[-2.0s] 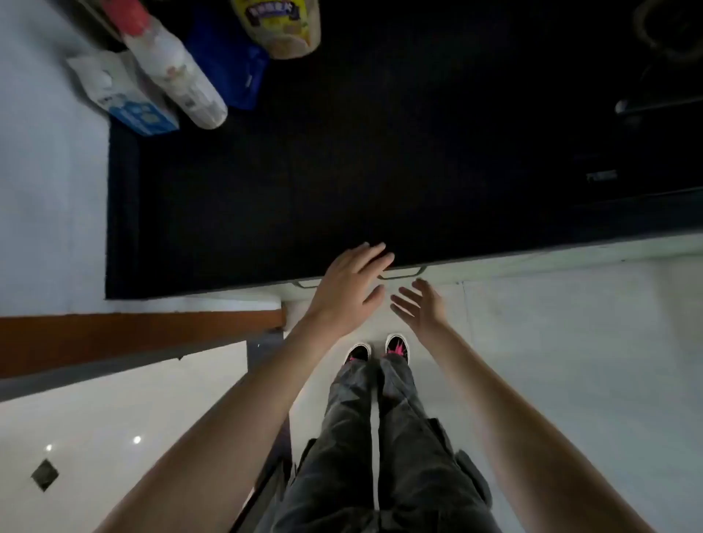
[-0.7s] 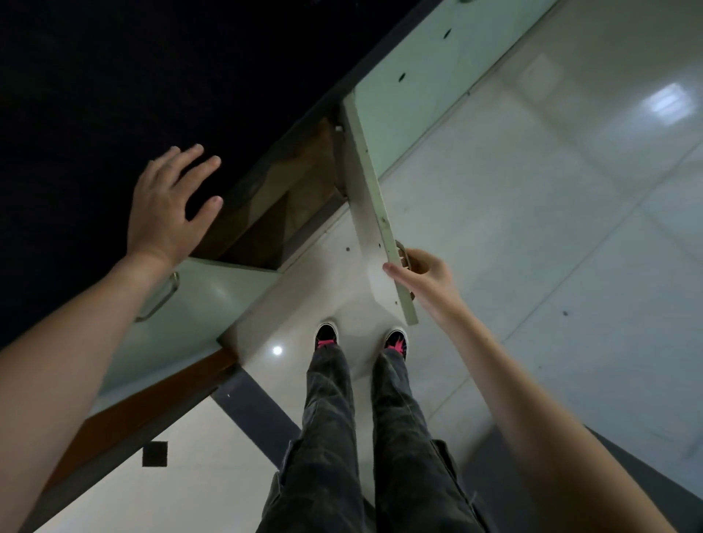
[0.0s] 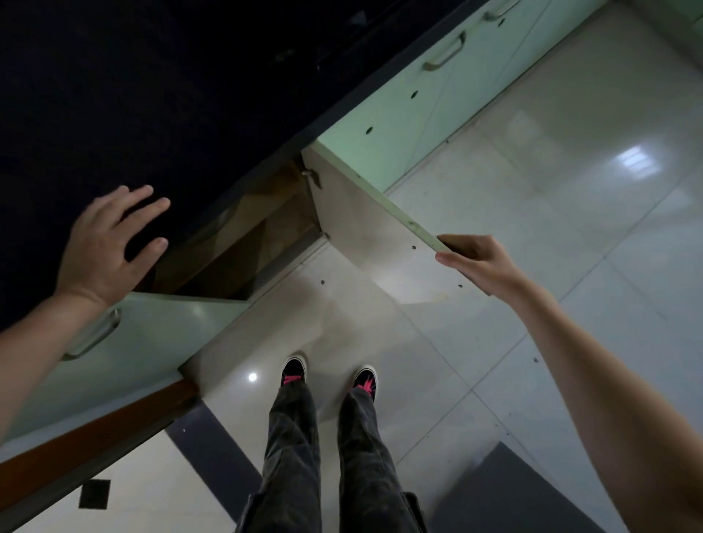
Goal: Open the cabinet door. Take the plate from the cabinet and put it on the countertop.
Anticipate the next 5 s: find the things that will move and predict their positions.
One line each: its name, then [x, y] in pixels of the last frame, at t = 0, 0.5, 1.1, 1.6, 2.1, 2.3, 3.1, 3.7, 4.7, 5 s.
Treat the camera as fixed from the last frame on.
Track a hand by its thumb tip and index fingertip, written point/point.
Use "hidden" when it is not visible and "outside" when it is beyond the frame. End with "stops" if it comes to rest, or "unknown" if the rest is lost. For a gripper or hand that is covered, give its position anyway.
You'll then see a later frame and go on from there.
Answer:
light green cabinet door: [132, 346] [132, 346] [115, 370] [120, 368] [110, 435] [92, 465] [70, 505] [28, 477] stops
white plate with cartoon rim: hidden hidden hidden hidden hidden [94, 320] [94, 320] [94, 320] [116, 301] [113, 311]
left hand: [162, 235]/[165, 197] [116, 260]/[112, 231] [46, 356]/[95, 334] [54, 376]/[88, 364] [84, 504]/[116, 489] outside outside outside/[24, 522] [100, 307]/[86, 303] [109, 319]/[99, 313]
right hand: [441, 255]/[452, 264] [306, 253]/[309, 224] [23, 334]/outside [16, 347]/outside [23, 348]/outside [25, 345]/outside [28, 339]/outside [116, 374]/[105, 357] [143, 260]/[144, 258] [158, 269]/[146, 263]

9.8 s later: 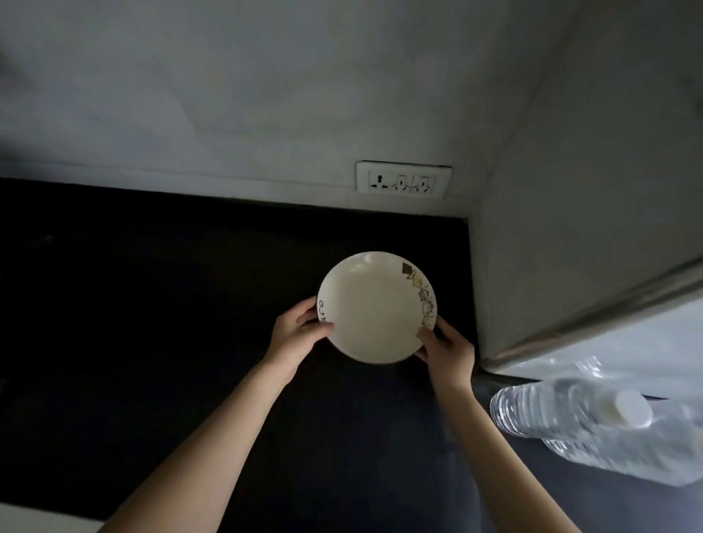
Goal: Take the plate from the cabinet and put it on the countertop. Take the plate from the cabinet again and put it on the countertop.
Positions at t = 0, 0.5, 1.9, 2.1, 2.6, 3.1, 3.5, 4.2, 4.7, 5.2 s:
white plate with cartoon rim: [377, 308] [387, 273] [369, 298] stops
left hand: [335, 329]/[327, 296] [348, 291]/[343, 263] outside outside outside outside outside outside outside outside
right hand: [419, 331]/[424, 313] [426, 294]/[428, 277] outside outside outside outside outside outside outside outside

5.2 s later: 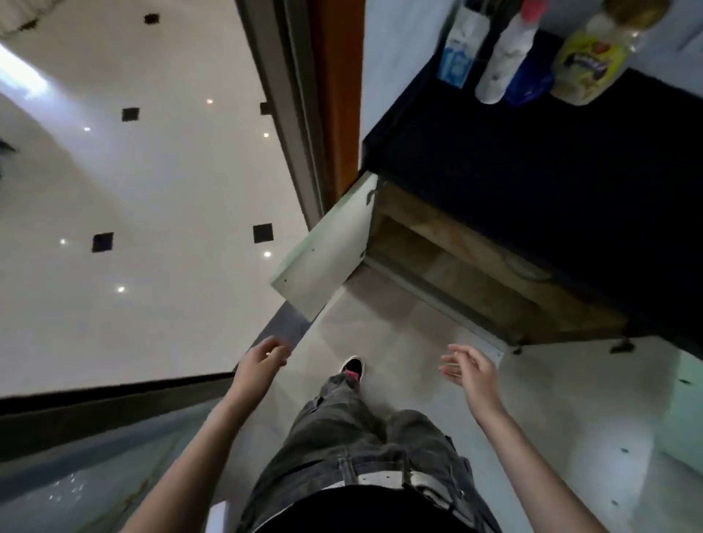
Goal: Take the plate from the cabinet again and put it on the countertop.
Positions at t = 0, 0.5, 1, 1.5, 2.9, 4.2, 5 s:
white plate with cartoon rim: [527, 267] [527, 267] [527, 267] [524, 253] [526, 421] outside outside
left hand: [286, 351]/[290, 359] [418, 281]/[425, 286] [470, 256]/[478, 258] [503, 246]/[503, 236] [470, 378]/[492, 373] outside outside
right hand: [457, 355]/[447, 352] [530, 329]/[520, 323] [536, 294]/[532, 291] [543, 270]/[544, 269] [510, 487]/[558, 484] outside outside

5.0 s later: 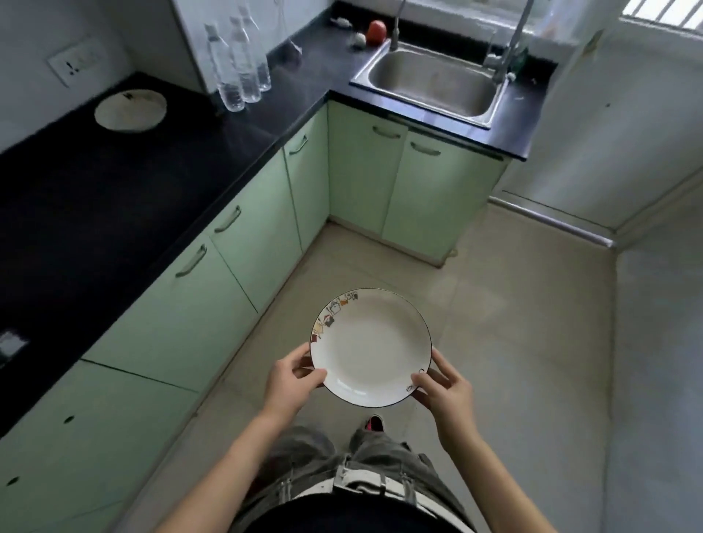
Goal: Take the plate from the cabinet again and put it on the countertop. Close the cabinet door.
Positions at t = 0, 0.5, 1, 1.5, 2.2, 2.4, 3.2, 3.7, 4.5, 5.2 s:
white plate with cartoon rim: [371, 347] [283, 227] [211, 155] [132, 133] [75, 148] [74, 150] [71, 152] [71, 152] hidden hidden
left hand: [324, 376]/[331, 348] [259, 267]/[255, 243] [201, 188]/[190, 169] [133, 161]/[118, 154] [65, 173]/[49, 165] [62, 173]/[47, 168] [62, 162]/[57, 162] [226, 232]/[221, 228] [427, 355]/[419, 355] outside
right hand: [413, 382]/[423, 346] [323, 234]/[316, 208] [247, 150]/[235, 133] [166, 124]/[146, 109] [111, 141]/[92, 130] [110, 142]/[97, 138] [115, 126]/[107, 126] [205, 179]/[205, 184] [255, 349]/[264, 355] outside

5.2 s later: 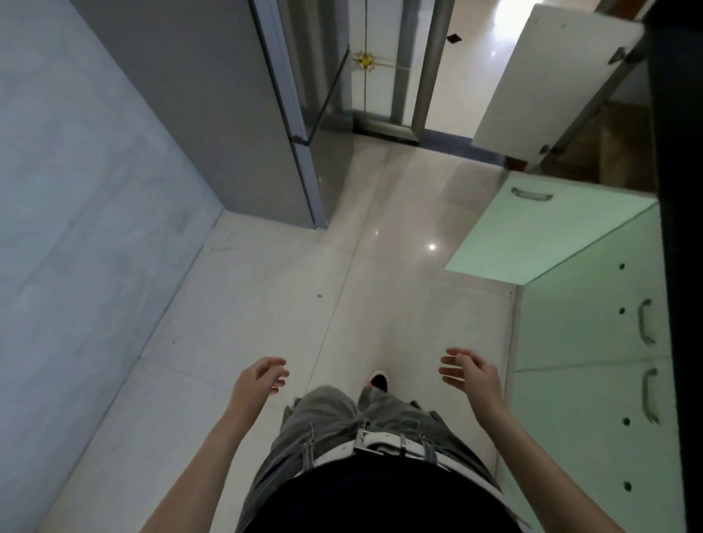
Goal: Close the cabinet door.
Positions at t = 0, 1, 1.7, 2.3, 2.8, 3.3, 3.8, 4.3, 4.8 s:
light green cabinet door: [538, 227] [538, 227] [538, 227] [538, 227] [539, 227] [546, 200] [569, 182] [590, 168] [601, 174]
left hand: [278, 370]/[286, 368] [372, 103]/[379, 100] [471, 28]/[475, 32] [609, 35]/[612, 44] [675, 123]/[695, 133] [680, 127]/[700, 138] stops
right hand: [460, 361]/[446, 358] [483, 145]/[475, 144] [547, 76]/[542, 69] [582, 106]/[591, 95] [592, 196]/[594, 212] [605, 170]/[608, 186] [615, 146]/[623, 178] [635, 140]/[632, 175] [651, 141]/[644, 176]

